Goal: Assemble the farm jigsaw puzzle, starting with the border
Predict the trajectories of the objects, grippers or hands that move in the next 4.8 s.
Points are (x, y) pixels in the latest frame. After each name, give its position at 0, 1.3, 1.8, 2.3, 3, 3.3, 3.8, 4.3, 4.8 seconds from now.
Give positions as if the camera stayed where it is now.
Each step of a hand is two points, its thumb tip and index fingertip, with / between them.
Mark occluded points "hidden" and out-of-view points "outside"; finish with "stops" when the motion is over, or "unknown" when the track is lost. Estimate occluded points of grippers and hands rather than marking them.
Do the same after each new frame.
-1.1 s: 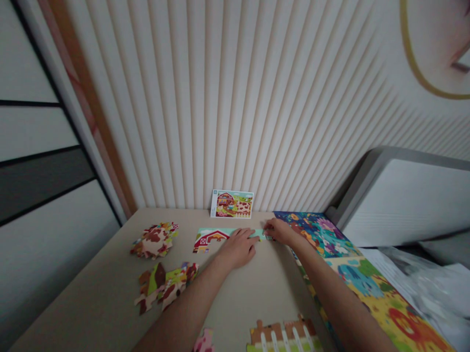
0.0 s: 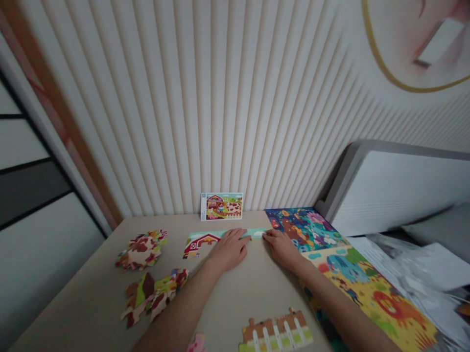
brown spotted cow puzzle piece: (160, 300) (160, 300) (160, 300) (154, 292) (106, 293) (146, 300) hidden hidden hidden
pale blue sky puzzle piece: (266, 233) (261, 242) stops
left hand: (245, 247)/(252, 238) outside (148, 351)/(160, 321) (156, 302)/(155, 288) (124, 295)/(119, 271) (152, 303)/(154, 274) (156, 305)/(160, 288) (156, 293)/(159, 278) (180, 282)/(178, 260)
right hand: (272, 243)/(262, 237) (282, 350)/(273, 331) (279, 345)/(274, 328) (280, 345)/(274, 329) stops

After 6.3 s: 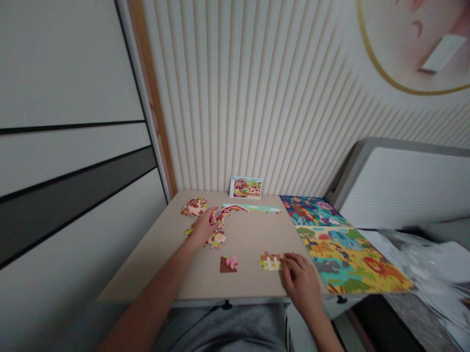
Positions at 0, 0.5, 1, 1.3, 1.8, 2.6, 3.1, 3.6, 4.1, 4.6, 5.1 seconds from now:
red and blue barn puzzle piece: (217, 215) (224, 215) (230, 221) (222, 216) (218, 226) (216, 230) stops
pink pig puzzle piece: (219, 224) (229, 228) (238, 236) (248, 232) (249, 234) (240, 261) stops
left hand: (218, 223)/(218, 208) (229, 222)/(225, 209) (235, 230)/(233, 216) (225, 221)/(225, 212) (219, 227)/(222, 224) (226, 276)/(234, 270) (230, 282)/(241, 270) stops
right hand: (286, 265)/(282, 261) (277, 258)/(271, 253) (241, 238)/(241, 227) (251, 235)/(252, 224) (255, 234)/(255, 225) (248, 256)/(241, 252) (247, 258)/(242, 254) (246, 261)/(242, 259) (241, 268)/(239, 259) stops

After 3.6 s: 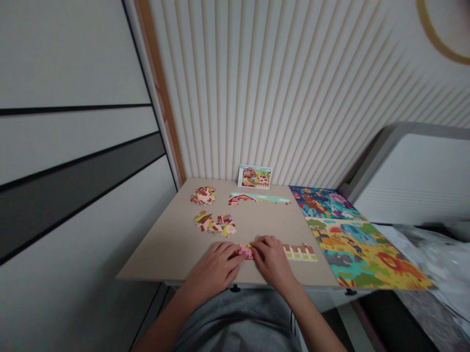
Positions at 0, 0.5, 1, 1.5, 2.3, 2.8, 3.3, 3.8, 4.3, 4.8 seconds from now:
green and cream puzzle piece: (228, 230) (228, 230) (228, 230) (228, 230) (228, 230) (228, 230) (225, 230) (237, 238) (255, 249) (274, 238)
left hand: (239, 268)/(251, 258) (236, 268)/(249, 258) (236, 268)/(249, 258) (237, 268)/(249, 258) (226, 237)/(224, 236) (222, 235)/(221, 233) (224, 237)/(222, 235) (214, 234)/(218, 232) (248, 260)/(254, 255) (247, 265)/(254, 257)
right hand: (255, 249)/(251, 247) (249, 256)/(248, 248) (249, 256)/(247, 247) (249, 257)/(247, 248) (250, 256)/(248, 249) (250, 256)/(248, 248) (250, 256)/(248, 249) (251, 255)/(248, 248) (262, 244)/(255, 237) (278, 238)/(276, 228)

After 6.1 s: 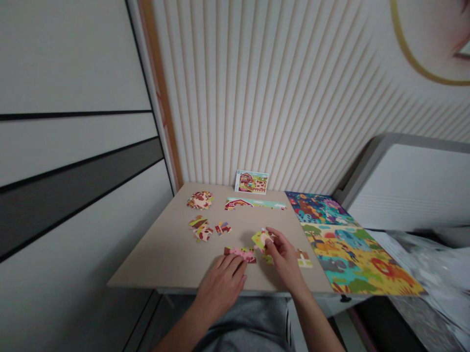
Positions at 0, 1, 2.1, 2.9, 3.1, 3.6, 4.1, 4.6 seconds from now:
green and cream puzzle piece: (262, 240) (233, 237) stops
left hand: (244, 277)/(250, 263) (215, 244)/(217, 239) (227, 259)/(233, 253) stops
right hand: (268, 240)/(266, 230) (237, 234)/(229, 227) (234, 238)/(228, 233) (236, 239)/(233, 234) (238, 242)/(233, 235) (238, 243)/(233, 237) stops

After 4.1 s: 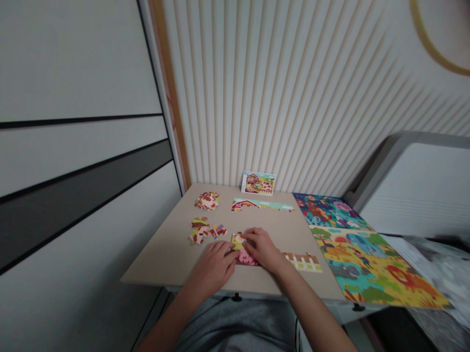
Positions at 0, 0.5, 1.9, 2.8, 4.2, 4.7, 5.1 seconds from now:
right hand: (245, 244)/(240, 238) (246, 244)/(241, 240) (295, 259)/(289, 254) stops

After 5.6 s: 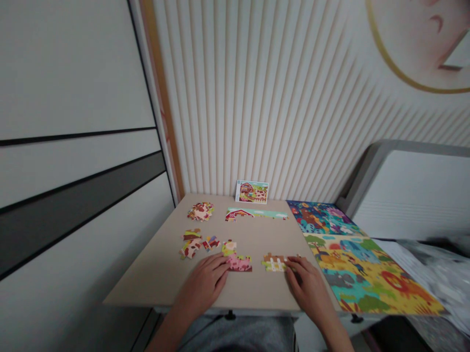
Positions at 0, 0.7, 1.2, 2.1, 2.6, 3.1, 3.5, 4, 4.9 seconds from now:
red and blue barn puzzle piece: (211, 242) (211, 242) (211, 242) (215, 241) (242, 248) (253, 249) (251, 254) (248, 260) (253, 258)
left hand: (224, 274)/(234, 265) (224, 273)/(233, 264) (224, 272)/(232, 262) (214, 244)/(216, 230) (237, 254)/(242, 235) (243, 263)/(242, 239) (240, 267)/(248, 249) (238, 265)/(245, 251) (243, 270)/(248, 256)
right hand: (290, 270)/(285, 265) (290, 270)/(285, 265) (291, 270)/(285, 265) (289, 270)/(285, 265) (283, 261)/(276, 256) (257, 253)/(255, 245) (254, 259)/(256, 244) (250, 262)/(245, 258) (261, 255)/(257, 248)

